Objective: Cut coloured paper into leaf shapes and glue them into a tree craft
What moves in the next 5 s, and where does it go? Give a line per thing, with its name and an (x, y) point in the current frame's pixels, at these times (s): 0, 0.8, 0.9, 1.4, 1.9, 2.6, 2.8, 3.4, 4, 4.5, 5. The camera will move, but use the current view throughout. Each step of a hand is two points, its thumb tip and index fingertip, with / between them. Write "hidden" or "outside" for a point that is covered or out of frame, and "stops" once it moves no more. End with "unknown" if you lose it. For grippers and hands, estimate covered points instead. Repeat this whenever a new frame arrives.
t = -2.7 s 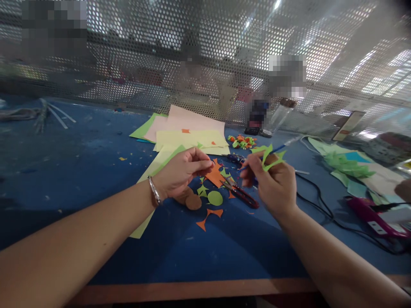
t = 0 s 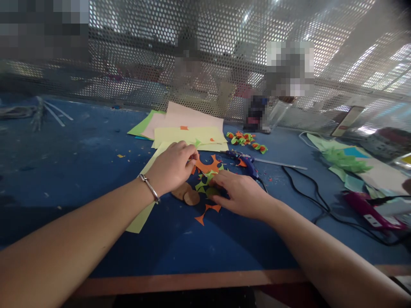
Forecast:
green paper circle: (213, 192) (214, 177) (214, 178) (213, 169) (217, 174) (216, 171) (217, 172) (220, 171) (221, 170) stops
left hand: (194, 161)/(196, 163) (213, 185)/(212, 186) (216, 178)/(213, 179) (219, 172)/(215, 174) (217, 176)/(220, 184) (219, 177)/(218, 177) (219, 177)/(219, 178) (219, 173)/(219, 172) (220, 177)/(218, 164) (221, 174)/(215, 163) (216, 172)/(212, 164)
right hand: (215, 195)/(216, 191) (221, 181)/(220, 182) (222, 177)/(219, 176) (222, 177)/(217, 178) (223, 177)/(222, 177) (222, 175)/(223, 176) (222, 175)/(223, 176) (224, 175)/(222, 175) (228, 179)/(229, 181) (228, 176)/(228, 175) (231, 175)/(233, 177)

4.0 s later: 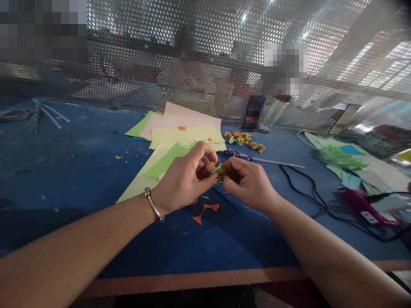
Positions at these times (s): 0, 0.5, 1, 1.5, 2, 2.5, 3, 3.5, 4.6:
left hand: (217, 177)/(215, 164) (218, 174)/(211, 163) (213, 172)/(209, 164) (215, 179)/(216, 171) (214, 163)/(209, 164) (217, 166)/(217, 165) (223, 170)/(221, 166) (220, 172)/(221, 167) (225, 177)/(222, 180)
right hand: (225, 179)/(226, 180) (225, 175)/(225, 175) (228, 174)/(230, 177) (222, 177)/(221, 179) (221, 177)/(215, 173) (220, 173)/(220, 174) (222, 172)/(223, 172) (221, 171)/(223, 170) (220, 172)/(223, 174)

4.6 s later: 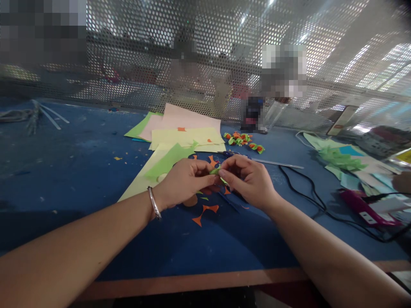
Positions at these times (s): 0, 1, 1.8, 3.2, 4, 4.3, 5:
orange paper circle: hidden (189, 171) (218, 167) stops
left hand: (224, 178)/(221, 181) (184, 174)/(189, 169) (209, 173)/(213, 172) (214, 171)/(208, 161) (214, 172)/(209, 161) (214, 169)/(210, 158) (219, 169)/(211, 160)

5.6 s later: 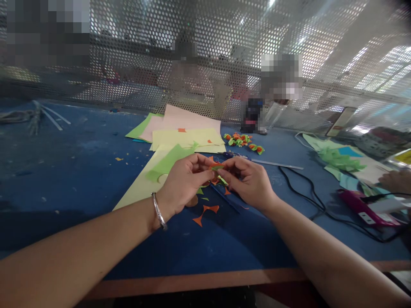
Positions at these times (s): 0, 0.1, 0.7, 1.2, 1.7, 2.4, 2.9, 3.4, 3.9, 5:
green paper circle: (217, 169) (216, 169) (219, 173) (221, 177) (213, 170) (202, 163) (198, 156) (200, 157) (203, 160) (200, 157)
orange paper circle: (215, 164) (215, 165) (219, 168) (220, 172) (216, 161) (204, 156) (198, 149) (202, 150) (205, 153) (201, 150)
blue hot glue gun: (238, 156) (238, 156) (238, 156) hidden hidden (243, 160) (253, 152) (281, 127) (293, 122) (244, 156)
left hand: (220, 172)/(213, 166) (219, 173)/(214, 166) (221, 175)/(215, 167) (219, 175)/(220, 173) (211, 171)/(211, 169) (205, 164)/(202, 162) (199, 159)/(196, 156) (200, 160)/(197, 156) (203, 162)/(200, 158) (201, 159)/(197, 156)
right hand: (219, 172)/(221, 174) (219, 172)/(220, 174) (225, 165)/(225, 172) (225, 171)/(223, 165) (225, 171)/(224, 162) (245, 169)/(250, 167) (252, 156)/(255, 158) (287, 129)/(278, 134) (288, 133)/(285, 135) (236, 173)/(233, 169)

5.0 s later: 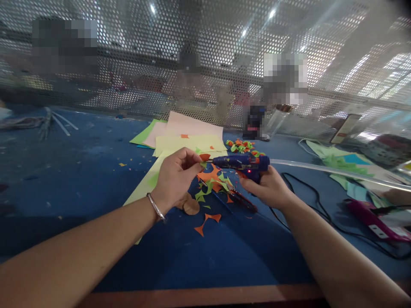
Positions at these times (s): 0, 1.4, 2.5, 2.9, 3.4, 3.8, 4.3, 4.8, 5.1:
green paper circle: (204, 164) (204, 164) (200, 156) (200, 160) hidden hidden hidden hidden hidden
orange paper circle: (205, 157) (205, 157) (200, 150) (204, 155) (211, 169) (213, 174) (215, 179) (216, 184) (218, 186)
blue hot glue gun: (247, 164) (247, 164) (249, 158) (245, 165) (227, 166) hidden hidden hidden hidden
left hand: (204, 166)/(201, 164) (203, 168)/(201, 165) (202, 160)/(193, 155) (208, 163)/(199, 156) (214, 175)/(207, 168) (215, 181)/(211, 174) (219, 185)/(214, 180) (216, 183)/(217, 184) (218, 186)/(217, 186)
right hand: (240, 182)/(237, 178) (243, 180)/(243, 182) (241, 175)/(246, 182) (239, 172)/(244, 181) (232, 169)/(235, 171) (222, 181)/(222, 173) (222, 188)/(218, 184) (220, 194)/(219, 188) (224, 190)/(221, 191)

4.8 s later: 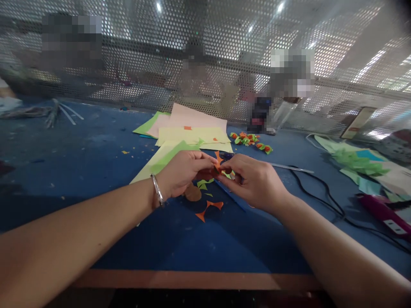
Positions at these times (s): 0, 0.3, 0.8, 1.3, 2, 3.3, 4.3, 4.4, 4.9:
orange paper circle: (218, 167) (220, 169) (221, 165) (221, 159) (223, 162) (223, 157) (226, 156) stops
left hand: (217, 166)/(219, 166) (219, 168)/(219, 167) (225, 165)/(219, 167) (222, 159)/(218, 162) (229, 156)/(223, 158) (226, 153)/(221, 157) (229, 164)/(222, 152) stops
right hand: (221, 177)/(221, 172) (225, 173)/(223, 175) (228, 170)/(225, 174) (229, 166)/(227, 170) (227, 168)/(224, 168) (230, 166)/(227, 166) (232, 163)/(229, 167) stops

